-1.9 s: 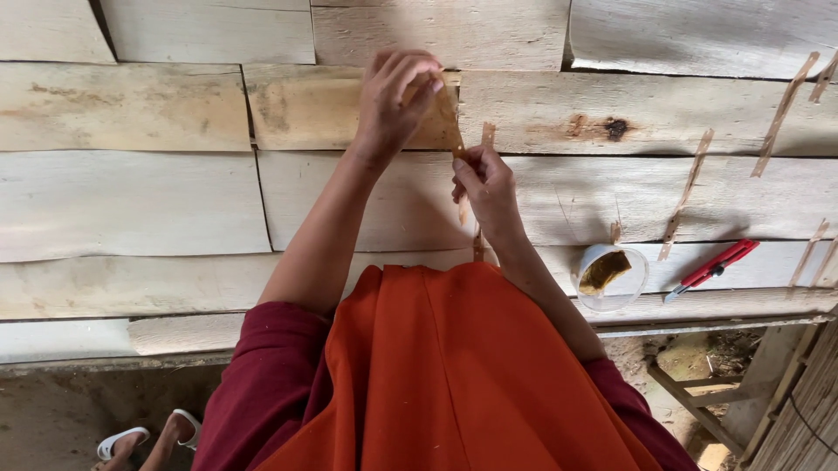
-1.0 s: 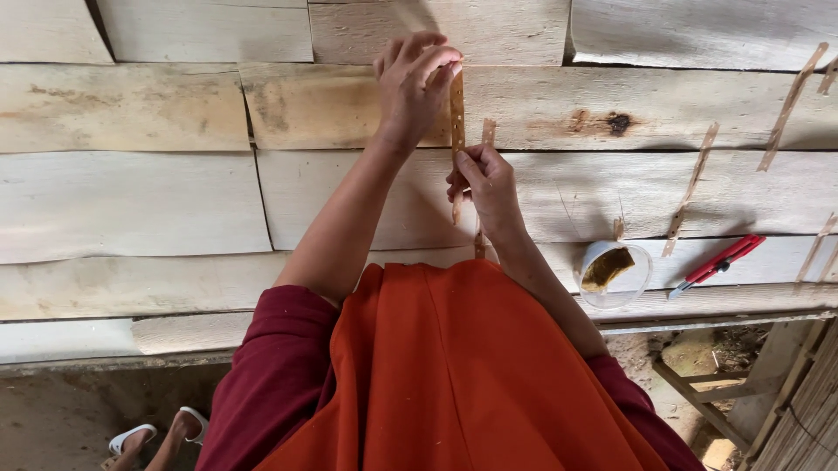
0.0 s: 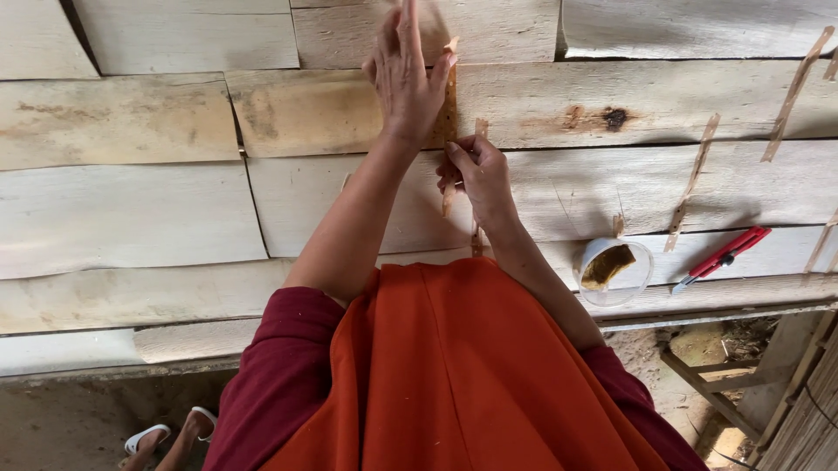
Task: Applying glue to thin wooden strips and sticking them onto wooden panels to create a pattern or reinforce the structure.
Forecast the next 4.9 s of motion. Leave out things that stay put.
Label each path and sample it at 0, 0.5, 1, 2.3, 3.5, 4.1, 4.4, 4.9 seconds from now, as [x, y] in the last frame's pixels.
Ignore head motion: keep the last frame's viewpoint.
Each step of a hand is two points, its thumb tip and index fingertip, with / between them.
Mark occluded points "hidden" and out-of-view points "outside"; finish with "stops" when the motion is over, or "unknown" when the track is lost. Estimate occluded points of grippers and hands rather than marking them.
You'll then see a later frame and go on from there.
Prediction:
short brown tape piece: hidden hidden hidden hidden [492, 117] [486, 37] [491, 12] [485, 116]
left hand: [453, 52]/outside [457, 78]/[462, 55] [457, 84]/[461, 47] [459, 126]/[464, 82] [460, 164]/[457, 73] [455, 156]/[449, 65] [460, 162]/[454, 66] [466, 182]/[457, 64]
right hand: [449, 146]/[450, 151] [448, 144]/[446, 151] [442, 163]/[443, 165] [442, 166]/[445, 180] [466, 111]/[484, 113] [447, 57]/[480, 44] [451, 31]/[491, 15] [435, 137]/[482, 111]

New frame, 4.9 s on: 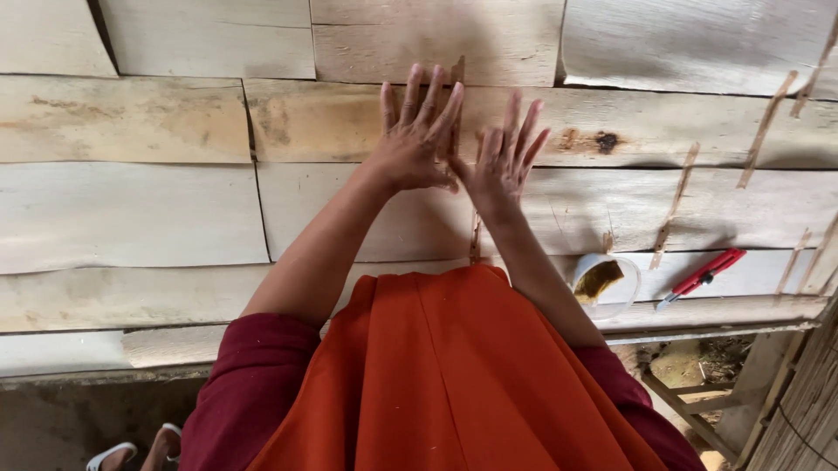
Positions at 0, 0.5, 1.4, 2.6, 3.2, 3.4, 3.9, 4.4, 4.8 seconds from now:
short brown tape piece: [482, 135] [542, 45] outside outside hidden hidden hidden hidden [525, 104]
left hand: [462, 196]/[458, 85] [466, 66]/[461, 26] outside outside outside outside outside outside [549, 83]/[521, 23]
right hand: [434, 152]/[479, 130] [512, 37]/[537, 45] outside outside outside outside outside outside [549, 75]/[532, 70]

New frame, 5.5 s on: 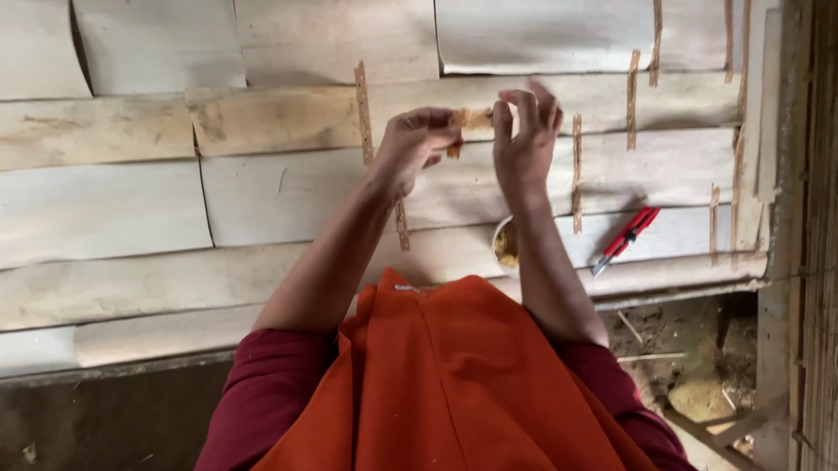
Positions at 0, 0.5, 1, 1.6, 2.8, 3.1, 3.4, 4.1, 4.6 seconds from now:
short brown tape piece: [456, 135] [456, 156] [446, 31] outside outside outside outside outside outside
left hand: [465, 131]/[457, 119] [463, 143]/[460, 138] [446, 13]/[445, 1] outside outside outside outside outside [430, 107]/[442, 91]
right hand: [501, 103]/[503, 102] [454, 163]/[455, 167] [451, 38]/[450, 50] outside/[433, 1] outside outside outside outside [459, 75]/[465, 69]

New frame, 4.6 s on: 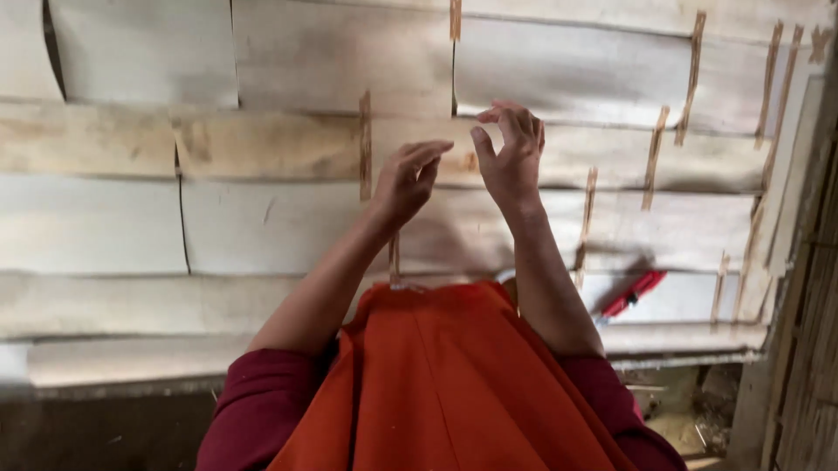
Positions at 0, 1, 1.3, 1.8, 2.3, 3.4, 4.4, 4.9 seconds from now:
left hand: [439, 159]/[454, 146] [395, 314]/[399, 293] [227, 340]/[238, 322] outside outside outside outside outside
right hand: [475, 129]/[482, 126] [395, 292]/[389, 287] [242, 320]/[237, 315] [22, 366]/outside outside outside outside [178, 241]/[171, 234]

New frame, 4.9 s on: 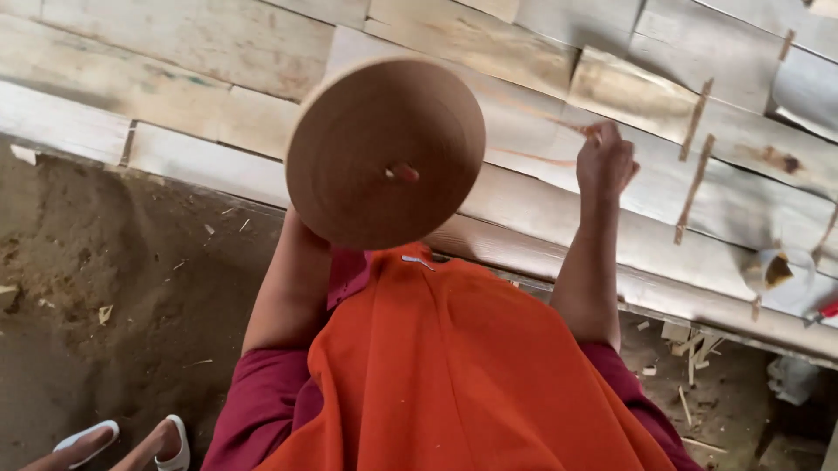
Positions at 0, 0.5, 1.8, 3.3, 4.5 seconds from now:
large brown tape roll: [386, 153] [447, 197] [499, 205] [508, 204] [541, 134]
long perforated tape length: [530, 154] [598, 171] [738, 222] [780, 246] [757, 240]
left hand: [285, 137]/[353, 125] [330, 156]/[384, 154] [450, 223]/[463, 226] [522, 217]/[509, 222] [484, 149]/[521, 144]
right hand: [594, 139]/[587, 133] [520, 161]/[518, 158] [592, 195]/[581, 156] [638, 133]/[596, 130] [670, 131]/[638, 114]

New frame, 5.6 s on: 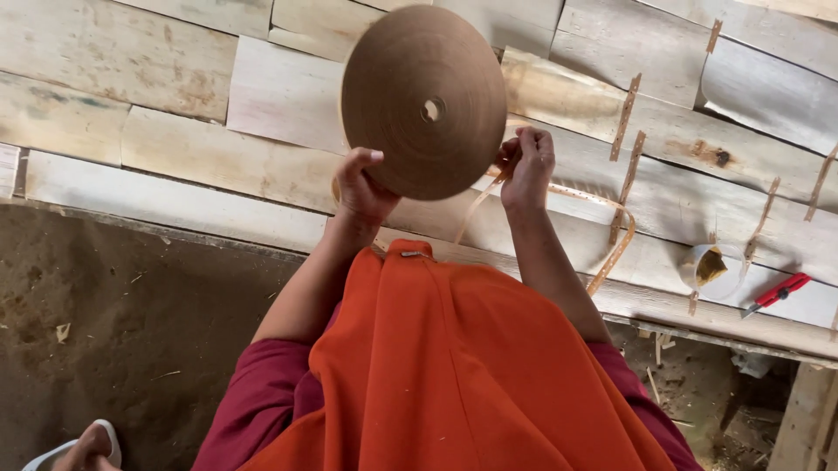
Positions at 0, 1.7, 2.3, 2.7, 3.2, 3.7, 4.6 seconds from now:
large brown tape roll: [424, 103] [300, 67] [300, 67] [300, 67] hidden hidden hidden
long perforated tape length: [618, 212] [466, 136] [558, 202] [576, 221] [562, 212] [569, 227] [600, 239]
left hand: [380, 156]/[388, 119] [511, 176]/[514, 134] [683, 290]/[680, 280] [716, 290]/[702, 293] [727, 268]/[714, 283] [726, 276]/[710, 290] [715, 272]/[707, 286]
right hand: [527, 126]/[522, 131] [562, 151]/[566, 143] [755, 262]/[767, 271] [760, 262]/[757, 270] [804, 260]/[802, 255] [818, 250]/outside [678, 281]/[709, 255]

